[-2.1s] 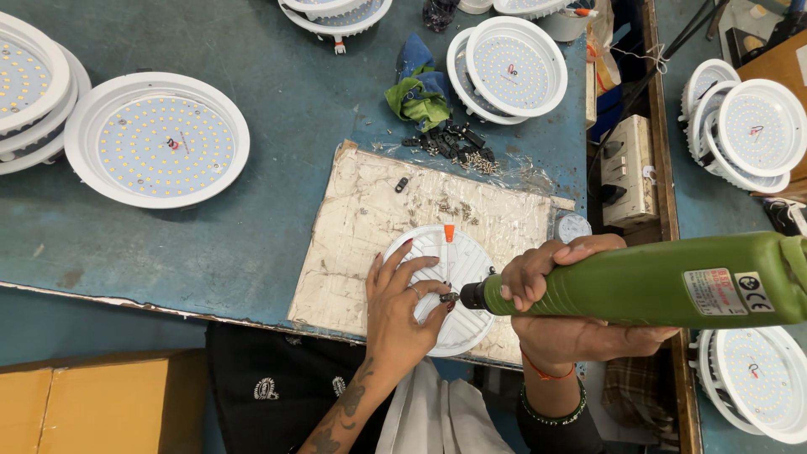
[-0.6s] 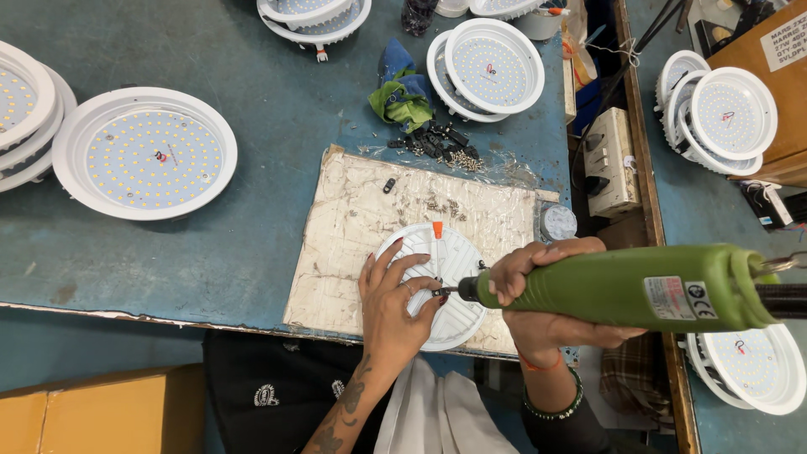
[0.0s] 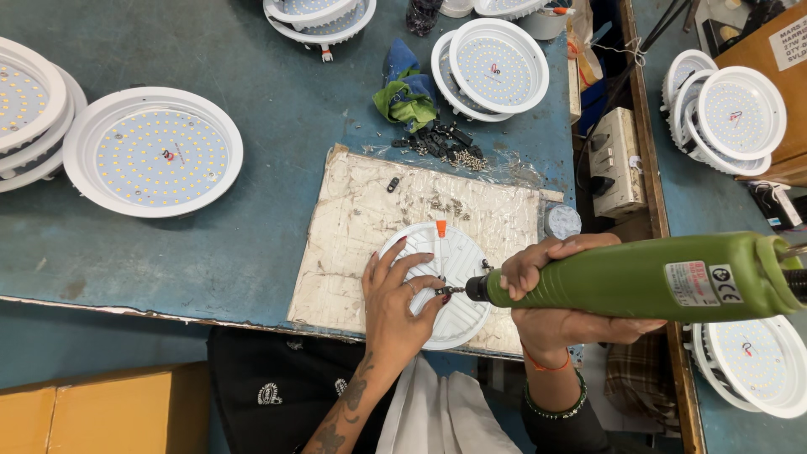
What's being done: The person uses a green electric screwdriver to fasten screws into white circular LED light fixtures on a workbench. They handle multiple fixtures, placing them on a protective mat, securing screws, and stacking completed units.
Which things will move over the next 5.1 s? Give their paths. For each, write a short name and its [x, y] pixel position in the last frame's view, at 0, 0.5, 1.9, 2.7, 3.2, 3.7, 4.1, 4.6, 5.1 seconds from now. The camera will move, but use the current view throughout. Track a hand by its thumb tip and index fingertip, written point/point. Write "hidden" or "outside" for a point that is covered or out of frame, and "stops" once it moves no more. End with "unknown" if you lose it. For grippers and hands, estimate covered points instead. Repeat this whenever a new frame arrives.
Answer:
green electric screwdriver: [637, 279] [640, 276] [619, 273] [701, 256] [726, 185] stops
white round LED fixture: [431, 285] [434, 284] [435, 285] [436, 288] [432, 291] [429, 290] [432, 291] [429, 289] [502, 255]
small black cable clamp: [444, 290] [444, 290] [442, 290] [431, 282] [418, 274] [418, 272] [419, 275] [401, 275] [403, 277]
left hand: [440, 299]/[441, 292] [441, 299]/[441, 292] [441, 298]/[440, 292] [425, 290]/[424, 281] [415, 282]/[411, 270] [415, 278]/[410, 268] [417, 281]/[412, 270] [399, 288]/[397, 278] [524, 243]/[525, 231]
right hand: [674, 338]/[562, 256] [680, 337]/[563, 261] [666, 328]/[548, 254] [640, 338]/[606, 263] [460, 271]/[436, 260] [449, 322]/[452, 319] [459, 332]/[439, 300] [446, 294]/[440, 277] [526, 240]/[515, 224]

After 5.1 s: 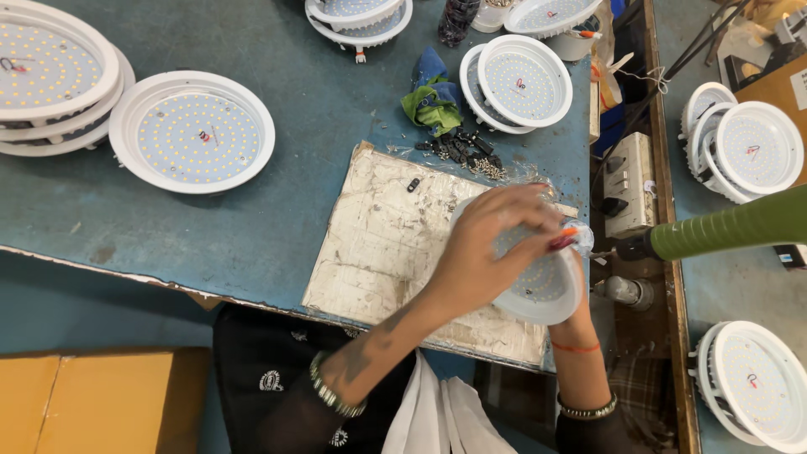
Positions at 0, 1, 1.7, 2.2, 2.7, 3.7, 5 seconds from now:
green electric screwdriver: [744, 227] [744, 227] [744, 227] [744, 227] [744, 227] [790, 170] [655, 281]
white round LED fixture: [520, 259] [441, 292] [448, 288] stops
small black cable clamp: [421, 273] [425, 277] [458, 297] [452, 292] [450, 291] [453, 294] [455, 295]
left hand: [545, 244]/[546, 233] [416, 282]/[417, 274] [451, 300]/[453, 292] [441, 295]/[452, 288] [433, 299]/[448, 294] [440, 298]/[453, 292] [445, 298]/[455, 296]
right hand: [542, 249]/[532, 232] [453, 304]/[455, 285] [477, 314]/[473, 299] [470, 297]/[461, 283] [466, 300]/[458, 286] outside/[722, 166] [668, 326]/[558, 277]

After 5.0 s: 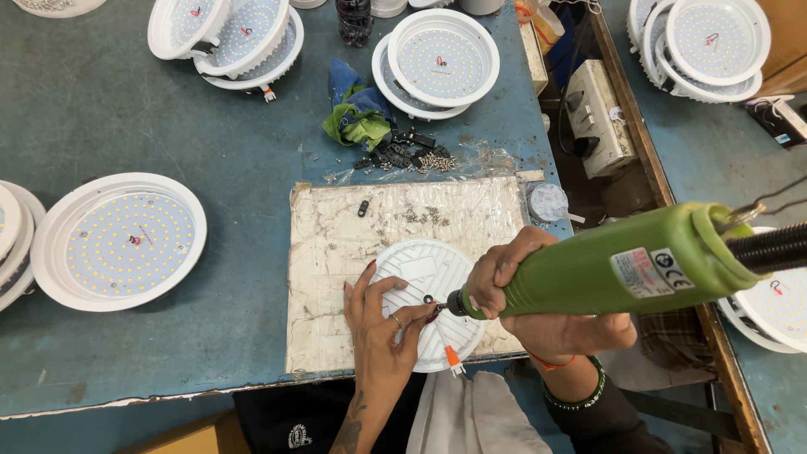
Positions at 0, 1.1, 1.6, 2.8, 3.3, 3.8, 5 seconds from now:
green electric screwdriver: [605, 267] [592, 265] [604, 269] [566, 260] [590, 275] [606, 288] [580, 228]
white round LED fixture: [425, 305] [424, 304] [426, 304] [425, 308] [424, 305] [422, 305] [224, 233]
left hand: [425, 316]/[433, 311] [425, 315]/[431, 309] [437, 328]/[433, 309] [437, 331]/[432, 308] [432, 330]/[437, 309] [441, 340]/[425, 298] [185, 273]/[204, 255]
right hand: [629, 316]/[512, 283] [639, 314]/[508, 273] [639, 318]/[515, 278] [617, 303]/[495, 272] [631, 339]/[505, 282] [623, 336]/[509, 290] [578, 188]/[576, 227]

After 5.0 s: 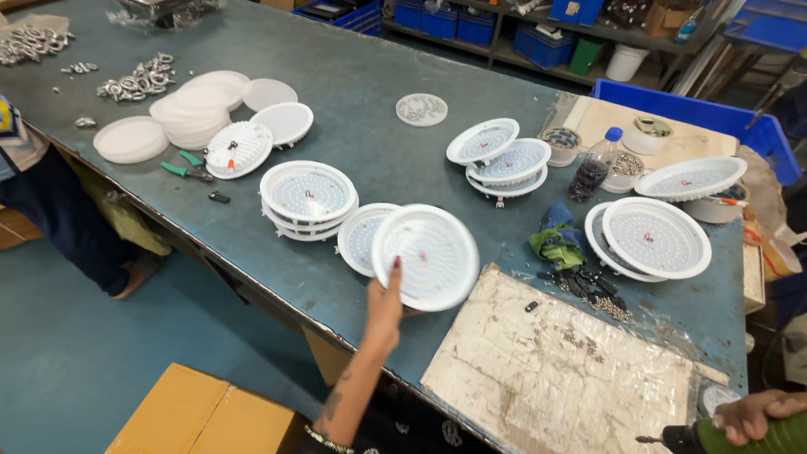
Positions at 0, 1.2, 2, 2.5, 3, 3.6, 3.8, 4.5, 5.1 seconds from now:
green electric screwdriver: [757, 440] outside stops
white round LED fixture: [425, 257] [390, 226] stops
white round LED fixture: [482, 140] [494, 126] [565, 196] [620, 418] [600, 390] [596, 375] stops
left hand: [397, 265]/[407, 263] [488, 159]/[482, 144] [480, 245]/[505, 230] [519, 437]/[543, 424] [541, 359]/[543, 348] [539, 355]/[543, 355] stops
right hand: [767, 396]/[750, 436] outside outside outside/[668, 431] outside/[554, 392] [562, 452]/[550, 386] [560, 448]/[553, 382] [554, 441]/[560, 378] [551, 434]/[565, 377]

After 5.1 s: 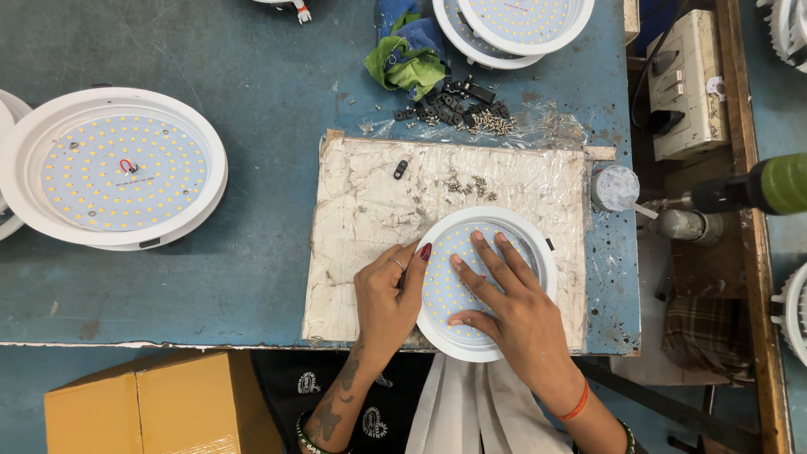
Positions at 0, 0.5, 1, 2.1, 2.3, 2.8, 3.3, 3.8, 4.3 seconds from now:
left hand: [422, 250]/[426, 239] [423, 251]/[426, 239] [423, 252]/[426, 237] [422, 250]/[426, 240] [423, 250]/[427, 241] [423, 251]/[426, 240] [422, 253]/[425, 237] [435, 263]/[428, 238] [435, 264]/[429, 243]
right hand: [454, 322]/[452, 259] [450, 321]/[456, 257] [448, 318]/[457, 255] [445, 318]/[456, 257] [444, 318]/[456, 255] [446, 319]/[459, 258] [466, 305]/[478, 263] [480, 304]/[492, 267] [482, 302]/[492, 266]

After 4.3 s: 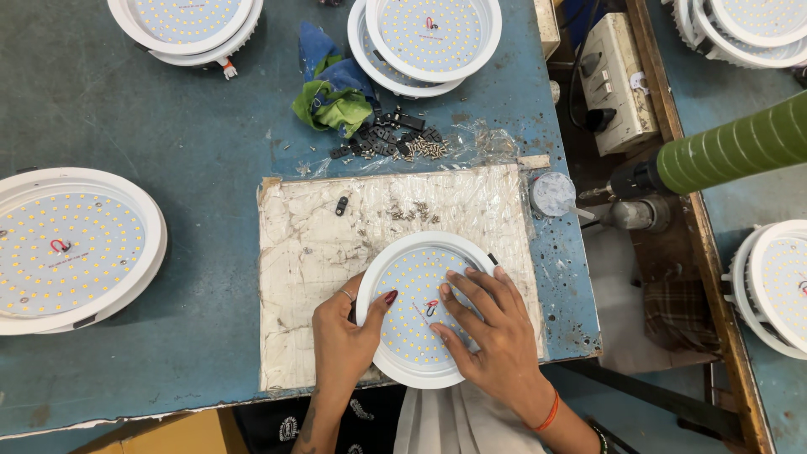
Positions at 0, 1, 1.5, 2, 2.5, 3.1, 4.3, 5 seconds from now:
left hand: [388, 295]/[382, 274] [386, 293]/[379, 269] [386, 293]/[379, 270] [385, 292]/[379, 268] [385, 296]/[379, 269] [388, 294]/[380, 268] [366, 243]/[377, 252] [295, 227]/[301, 214]
right hand: [438, 328]/[442, 291] [454, 323]/[451, 293] [463, 345]/[454, 318] [460, 344]/[446, 324] [498, 328]/[495, 306] [481, 333]/[474, 303] [499, 219]/[474, 216] [418, 210]/[418, 176]

